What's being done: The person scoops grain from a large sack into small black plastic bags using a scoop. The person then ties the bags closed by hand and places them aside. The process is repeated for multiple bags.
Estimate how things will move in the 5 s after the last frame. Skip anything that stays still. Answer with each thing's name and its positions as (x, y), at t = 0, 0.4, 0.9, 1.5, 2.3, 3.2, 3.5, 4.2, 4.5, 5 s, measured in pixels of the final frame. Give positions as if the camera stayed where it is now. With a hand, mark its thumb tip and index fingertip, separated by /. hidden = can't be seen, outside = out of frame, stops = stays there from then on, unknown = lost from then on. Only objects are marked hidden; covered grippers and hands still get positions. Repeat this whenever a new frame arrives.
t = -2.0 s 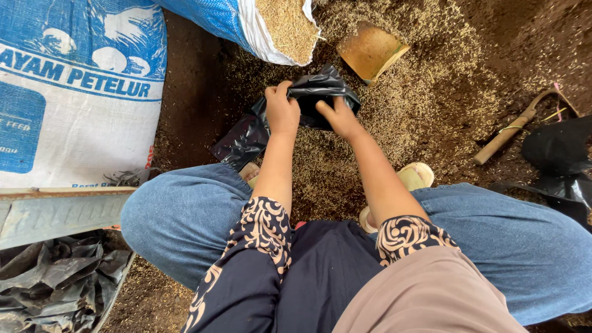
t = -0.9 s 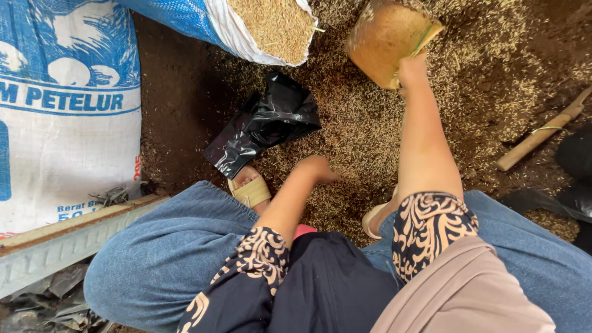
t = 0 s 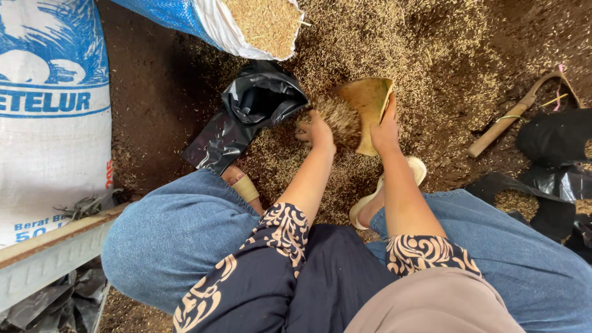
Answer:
black plastic planting bag: (265, 95) (265, 95) (264, 87) (359, 127) (336, 131) (350, 93) (350, 93) (350, 93) (351, 134) (352, 153)
yellow plastic scoop: (366, 113) (373, 117) (373, 107) (390, 107) (354, 89) (412, 86) (395, 76) (383, 72) (403, 82) (381, 132)
left hand: (312, 110)/(296, 123) (341, 105)/(327, 94) (260, 100)/(233, 97) (334, 95)/(333, 69) (311, 102)/(304, 85) (260, 83)/(273, 78) (306, 38)/(290, 37) (360, 101)/(337, 84) (334, 144)/(323, 107) (327, 105)/(324, 108)
right hand: (374, 122)/(395, 91) (380, 107)/(387, 109) (392, 100)/(389, 105) (410, 88)/(413, 89) (339, 87)/(386, 60) (417, 82)/(452, 72) (404, 71)/(427, 65) (389, 66)/(402, 65) (413, 71)/(421, 74) (394, 114)/(403, 116)

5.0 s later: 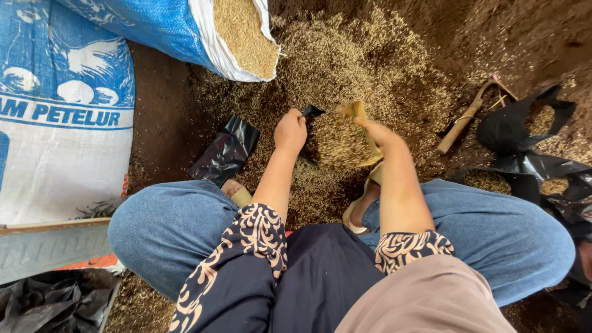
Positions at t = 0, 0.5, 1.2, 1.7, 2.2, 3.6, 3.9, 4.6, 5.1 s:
black plastic planting bag: (313, 130) (311, 93) (291, 97) (303, 92) (306, 86) (315, 97) (321, 100) (302, 88) (312, 93)
yellow plastic scoop: (350, 137) (352, 92) (356, 61) (361, 77) stops
left hand: (301, 119)/(299, 122) (317, 111)/(319, 108) (279, 114)/(280, 120) (285, 105)/(282, 112) (280, 98)/(274, 90) (289, 100)/(287, 103) (296, 98)/(294, 102) (290, 131)/(289, 120) (299, 107)/(299, 108)
right hand: (359, 122)/(369, 126) (357, 79)/(380, 76) (358, 57)/(396, 46) (331, 98)/(336, 104) (335, 99)/(347, 88) (348, 84)/(351, 79) (356, 92)/(359, 94) (308, 104)/(313, 103) (336, 117)/(336, 119)

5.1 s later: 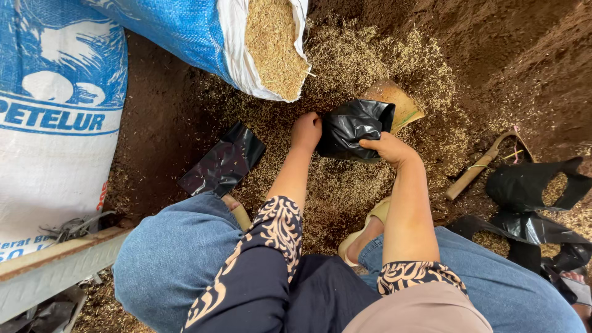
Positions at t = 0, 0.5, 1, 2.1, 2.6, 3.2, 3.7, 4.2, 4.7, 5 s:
black plastic planting bag: (353, 130) (357, 125) (346, 123) (376, 123) (352, 138) (356, 135) (359, 139) (360, 138) (342, 125) (346, 116)
left hand: (320, 120)/(318, 120) (352, 128)/(329, 130) (347, 142)/(346, 143) (349, 135)/(343, 135) (352, 147)/(325, 139) (363, 161)/(361, 161) (351, 142)/(348, 144) (351, 118)/(346, 116) (320, 106)/(314, 112) (302, 143)/(280, 146)
right hand: (360, 142)/(358, 143) (359, 138)/(351, 136) (336, 128)/(332, 133) (402, 102)/(400, 93) (367, 118)/(367, 116) (363, 136)/(351, 132) (344, 128)/(341, 126) (381, 134)/(390, 140) (371, 106)/(371, 116) (391, 154)/(393, 159)

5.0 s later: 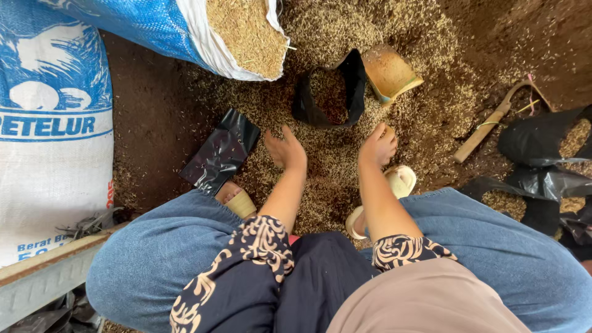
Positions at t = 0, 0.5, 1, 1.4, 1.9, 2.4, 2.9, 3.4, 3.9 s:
black plastic planting bag: (329, 92) (329, 92) (329, 92) (329, 92) (329, 92) (329, 92) (330, 89) (321, 81) (325, 86)
yellow plastic scoop: (390, 73) (390, 73) (389, 71) (406, 77) (371, 144) (374, 144) (427, 84) (357, 68) (408, 47)
left hand: (284, 124)/(265, 129) (304, 129)/(310, 135) (292, 135)/(267, 132) (290, 129)/(265, 127) (312, 136)/(296, 136) (353, 142)/(344, 128) (321, 109)/(314, 127) (318, 111)/(310, 106) (306, 109)/(306, 121)
right hand: (382, 124)/(386, 129) (364, 121)/(358, 123) (401, 80)/(400, 86) (413, 90)/(437, 76) (379, 158)/(397, 131) (371, 157)/(380, 139) (430, 106)/(435, 98) (351, 68)/(387, 61) (414, 63)/(459, 25)

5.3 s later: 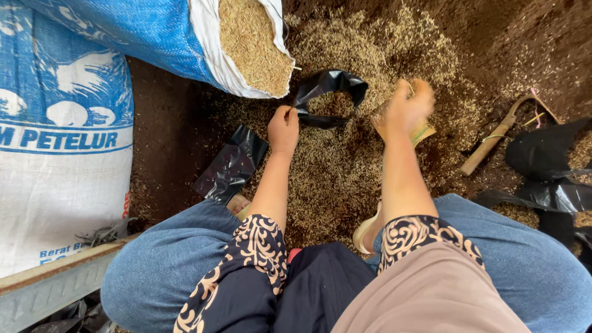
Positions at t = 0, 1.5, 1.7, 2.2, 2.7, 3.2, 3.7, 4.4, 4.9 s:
black plastic planting bag: (329, 98) (323, 96) (323, 96) (326, 93) (316, 90) (330, 93) (328, 93) (323, 98) (320, 93)
yellow plastic scoop: (404, 122) (336, 157) (342, 155) (392, 115) (354, 109) (387, 129) (363, 152) stops
left hand: (294, 110)/(293, 111) (311, 143)/(296, 151) (313, 139)/(315, 136) (313, 113)/(314, 133) (316, 118)/(315, 129) (309, 113)/(308, 124) (299, 105)/(299, 122) (299, 106)/(303, 119) (313, 121)/(310, 132)
right hand: (401, 87)/(413, 84) (348, 157)/(352, 145) (358, 151)/(360, 148) (423, 100)/(426, 95) (385, 89)/(398, 94) (403, 135)/(401, 135) (310, 96)/(314, 76) (333, 124)/(333, 120) (340, 107)/(327, 108)

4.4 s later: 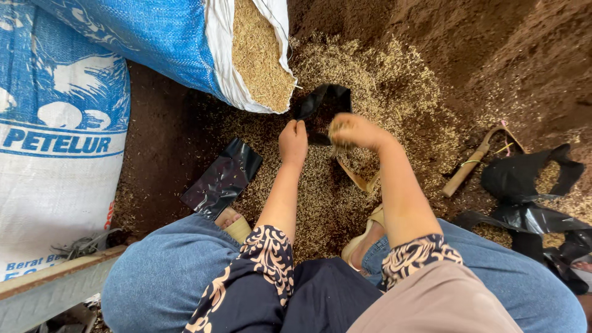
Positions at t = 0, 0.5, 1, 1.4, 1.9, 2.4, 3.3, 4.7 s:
black plastic planting bag: (323, 113) (320, 108) (325, 111) (328, 123) (333, 115) (346, 128) (348, 129) (330, 117)
left hand: (300, 119)/(303, 132) (314, 135)/(310, 145) (312, 128)/(310, 137) (310, 108)/(311, 120) (317, 130)/(302, 124) (324, 134)/(324, 135) (307, 140)/(306, 146) (322, 132)/(316, 130)
right hand: (334, 138)/(333, 134) (341, 123)/(327, 123) (350, 101)/(355, 103) (357, 106)/(360, 115) (364, 110)/(366, 110) (343, 127)/(344, 132) (347, 114)/(343, 117) (327, 137)/(326, 133)

